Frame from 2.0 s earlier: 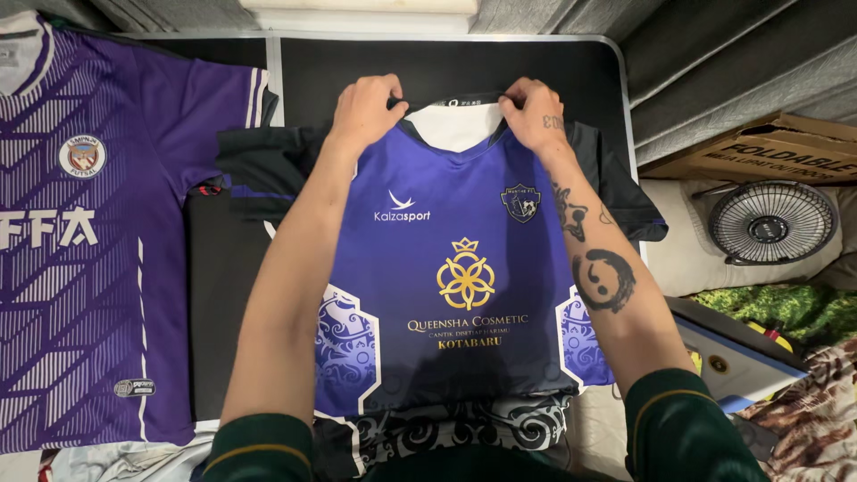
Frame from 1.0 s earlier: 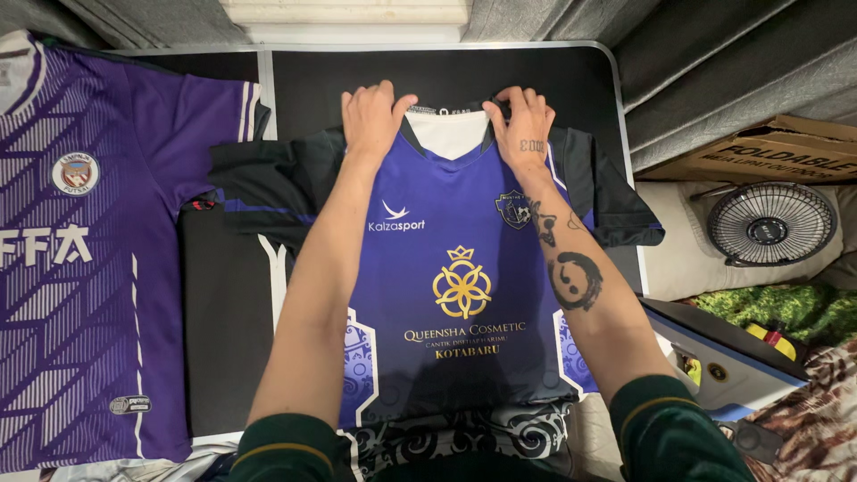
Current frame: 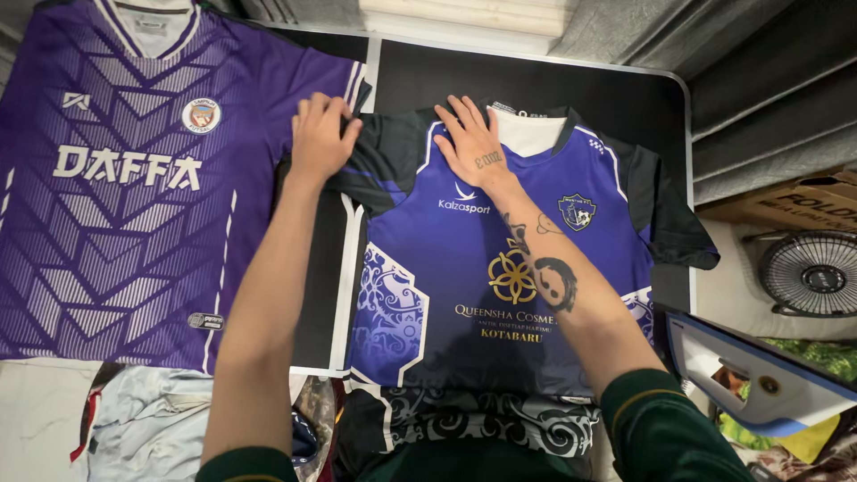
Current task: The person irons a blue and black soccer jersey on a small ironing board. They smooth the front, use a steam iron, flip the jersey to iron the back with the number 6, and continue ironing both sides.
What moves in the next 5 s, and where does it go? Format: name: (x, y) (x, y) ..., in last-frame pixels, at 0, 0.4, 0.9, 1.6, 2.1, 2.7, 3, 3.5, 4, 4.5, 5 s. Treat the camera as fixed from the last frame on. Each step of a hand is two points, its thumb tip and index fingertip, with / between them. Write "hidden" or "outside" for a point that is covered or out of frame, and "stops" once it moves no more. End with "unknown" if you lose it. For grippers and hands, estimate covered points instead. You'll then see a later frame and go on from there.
left hand: (358, 125)/(346, 116) (327, 129)/(310, 119) (319, 107)/(307, 105) (331, 181)/(286, 163) (335, 192)/(303, 183) (323, 189)/(312, 187) (318, 177)/(306, 174) (312, 201)/(314, 173) (384, 182)/(367, 146) (474, 167)/(470, 137) (480, 169)/(470, 136)
right hand: (438, 138)/(438, 109) (435, 140)/(438, 103) (434, 141)/(438, 103) (434, 141)/(437, 103) (434, 141)/(438, 103) (435, 140)/(438, 102) (434, 142)/(437, 104) (436, 143)/(441, 104) (614, 178)/(627, 164) (683, 196)/(708, 187) (735, 168)/(747, 171)

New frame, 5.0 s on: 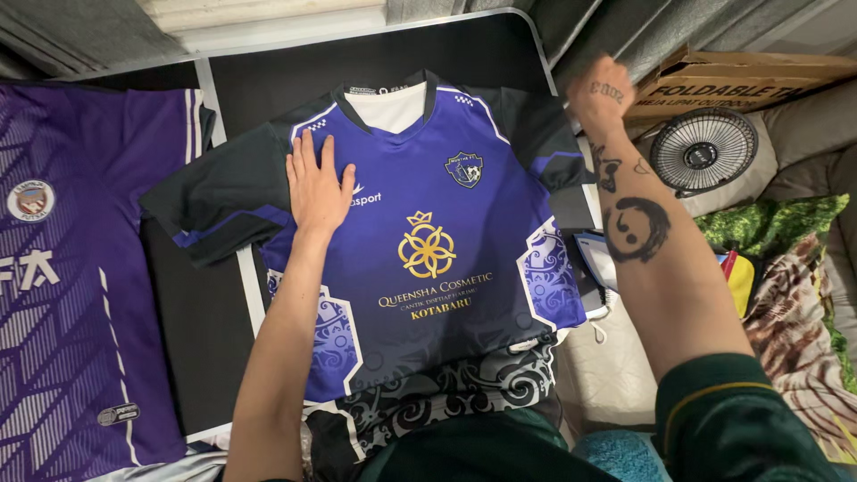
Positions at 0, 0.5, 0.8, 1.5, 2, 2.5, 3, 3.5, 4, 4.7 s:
white and blue iron: (597, 262) (597, 262) (597, 262) (680, 269) (522, 285) (493, 201) (493, 183) (496, 182) (501, 192) (508, 188)
left hand: (351, 166)/(327, 138) (352, 178)/(328, 148) (339, 195)/(310, 165) (505, 304)/(497, 263) (423, 222)/(403, 191) (422, 223)/(403, 189) (420, 222)/(403, 188) (422, 220)/(405, 187) (586, 319)/(583, 298) (664, 237)/(671, 236)
right hand: (584, 81)/(596, 80) (482, 130)/(495, 106) (540, 307)/(576, 310) (675, 252)/(675, 257) (522, 214)/(510, 226) (496, 145)/(492, 166) (495, 127)/(491, 151) (498, 124)/(494, 148) (498, 130)/(495, 155) (498, 130)/(497, 155)

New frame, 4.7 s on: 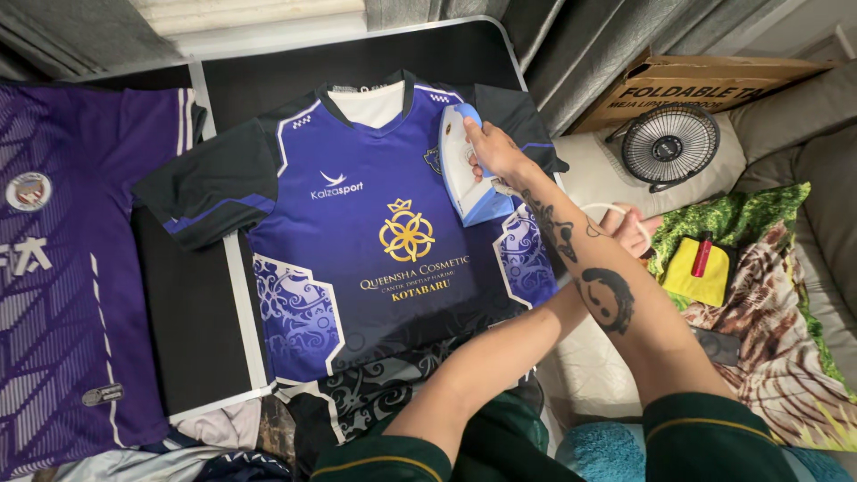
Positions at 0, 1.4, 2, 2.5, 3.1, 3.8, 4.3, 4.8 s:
white and blue iron: (471, 163) (467, 154) (461, 137) (453, 121) (447, 106) (446, 94) (449, 102) (452, 154)
left hand: (630, 218)/(637, 217) (411, 189)/(418, 181) (427, 117)/(422, 88) (419, 111)/(410, 77) stops
right hand: (467, 118)/(468, 144) (458, 111)/(464, 136) (452, 93)/(459, 120) (444, 79)/(449, 102) (439, 62)/(448, 89) (436, 47)/(446, 76) (443, 56)/(452, 84) (447, 117)/(454, 134)

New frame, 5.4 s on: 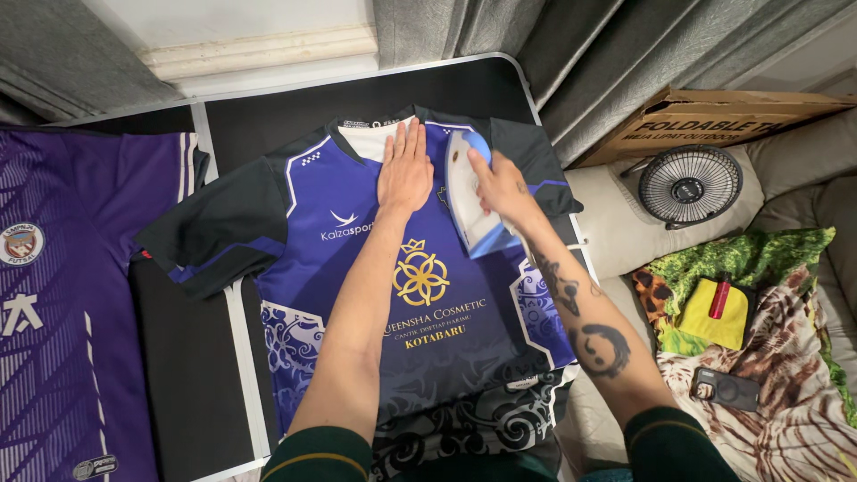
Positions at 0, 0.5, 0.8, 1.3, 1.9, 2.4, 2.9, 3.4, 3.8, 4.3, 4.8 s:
white and blue iron: (477, 193) (474, 219) (461, 217) (409, 244) (391, 238) (373, 295) (363, 284) (366, 315) (370, 250) (363, 291) (359, 205)
left hand: (428, 160)/(419, 126) (425, 156)/(417, 136) (380, 190)/(345, 159) (347, 234)/(305, 206) (342, 303)/(298, 276) (339, 334)/(292, 310) (338, 355)/(288, 332) (337, 359)/(287, 336) stops
right hand: (470, 151)/(476, 171) (466, 181)/(473, 201) (449, 177)/(459, 198) (386, 210)/(402, 224) (361, 206)/(378, 216) (347, 285)/(354, 278) (334, 270)/(344, 270) (338, 313)/(345, 294) (339, 223)/(354, 231) (337, 271)/(351, 262) (323, 173)/(344, 179)

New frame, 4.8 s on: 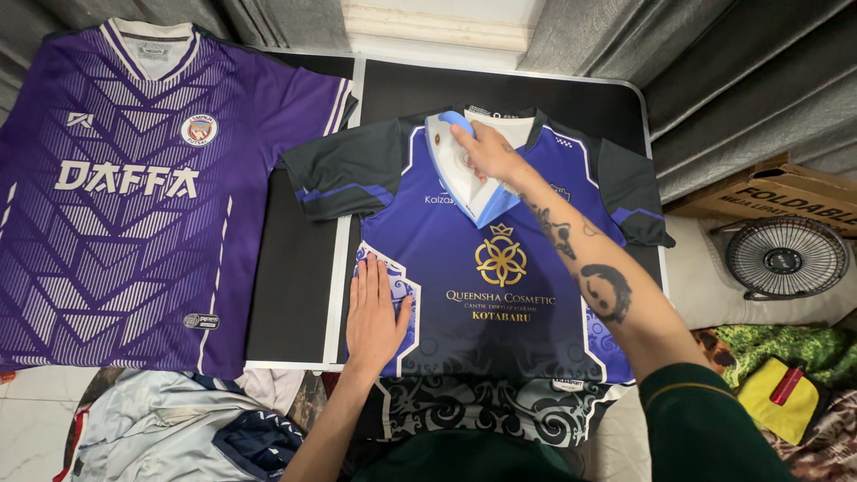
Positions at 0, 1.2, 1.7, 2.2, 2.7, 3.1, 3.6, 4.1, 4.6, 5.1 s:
white and blue iron: (470, 167) (473, 229) (458, 292) (522, 226) (500, 263) (558, 219) (567, 232) (567, 181) (566, 173) (565, 190)
left hand: (408, 297)/(377, 262) (407, 302)/(377, 266) (407, 304)/(373, 265) (409, 301)/(379, 263) (435, 215)/(415, 181) (432, 212)/(409, 179) stops
right hand: (453, 127)/(464, 142) (455, 200)/(460, 210) (437, 287)/(439, 271) (517, 186)/(520, 201) (493, 233)/(498, 239) (568, 180)/(564, 193) (573, 193)/(571, 209) (572, 137)/(569, 155) (574, 129)/(571, 147) (575, 148)/(571, 161)

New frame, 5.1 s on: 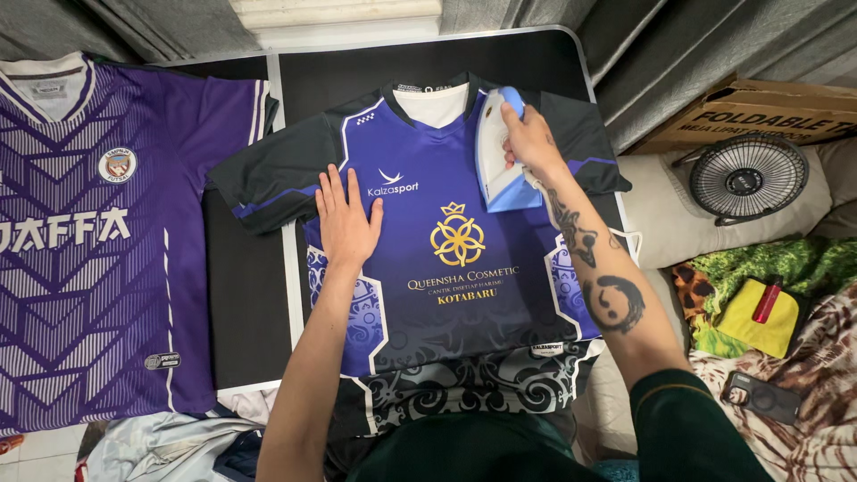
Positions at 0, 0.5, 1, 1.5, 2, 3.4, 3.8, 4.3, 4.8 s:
white and blue iron: (506, 150) (507, 168) (517, 191) (533, 212) (524, 182) (510, 204) (490, 266) (437, 219) (414, 259)
left hand: (377, 200)/(346, 171) (376, 201)/(346, 170) (376, 199)/(345, 168) (377, 202)/(346, 171) (376, 200)/(345, 170) (378, 208)/(353, 176) (410, 259)/(391, 224) (372, 286)/(350, 254) (351, 292)/(329, 265)
right hand: (506, 105)/(507, 119) (504, 126)/(509, 140) (514, 149)/(517, 164) (534, 173)/(536, 188) (521, 137)/(524, 150) (503, 164)/(506, 176) (480, 235)/(489, 246) (417, 188)/(431, 197) (393, 237)/(407, 235)

